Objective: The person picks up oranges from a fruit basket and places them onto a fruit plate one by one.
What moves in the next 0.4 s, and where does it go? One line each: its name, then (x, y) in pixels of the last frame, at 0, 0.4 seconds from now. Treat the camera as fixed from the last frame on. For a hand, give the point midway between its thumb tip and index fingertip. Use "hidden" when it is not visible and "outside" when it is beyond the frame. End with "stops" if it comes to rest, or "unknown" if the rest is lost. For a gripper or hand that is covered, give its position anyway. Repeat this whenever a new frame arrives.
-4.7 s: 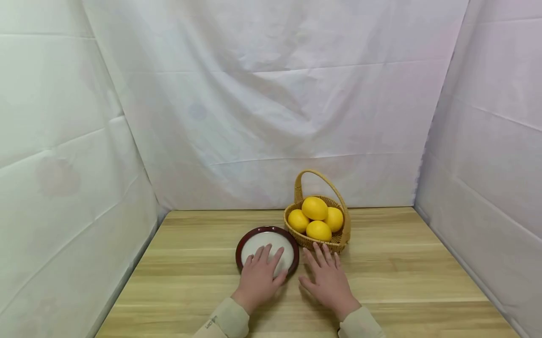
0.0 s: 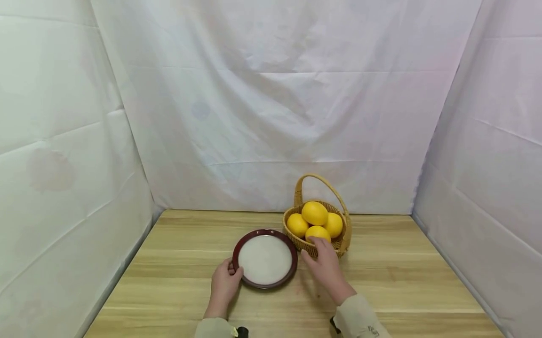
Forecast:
right hand: (305, 246) (308, 234)

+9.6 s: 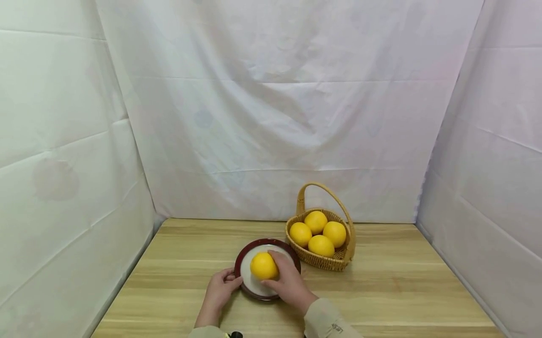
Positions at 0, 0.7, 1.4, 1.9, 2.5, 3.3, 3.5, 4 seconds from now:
large orange: (264, 267) (260, 271) (255, 277) stops
right hand: (264, 267) (260, 272) (253, 277) (251, 281) (255, 277) (277, 255) (287, 249) (305, 240)

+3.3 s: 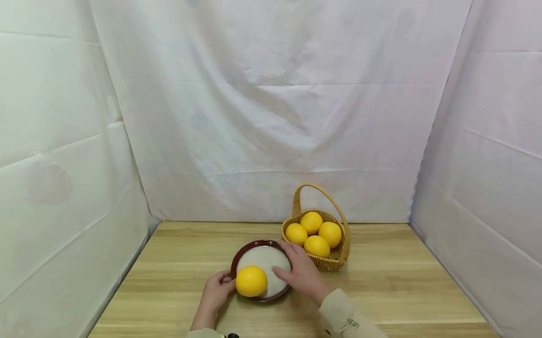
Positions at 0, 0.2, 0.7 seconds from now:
right hand: (274, 256) (283, 250) (301, 241)

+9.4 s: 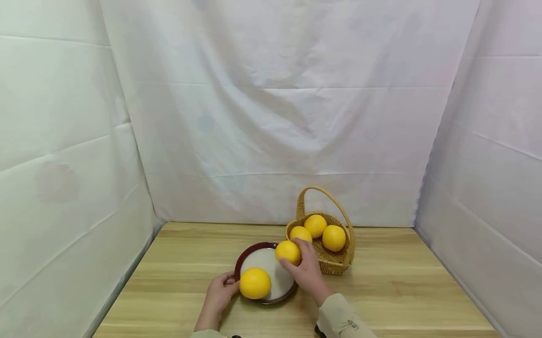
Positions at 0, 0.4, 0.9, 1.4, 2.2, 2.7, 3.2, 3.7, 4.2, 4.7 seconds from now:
orange: (288, 253) (286, 256) (282, 258) (280, 259) (277, 259) (270, 257) (266, 257) (261, 255) (257, 255) (256, 255)
right hand: (285, 251) (283, 253) (279, 255) (277, 256) (275, 255) (268, 253) (263, 252) (258, 252) (253, 252) (252, 251)

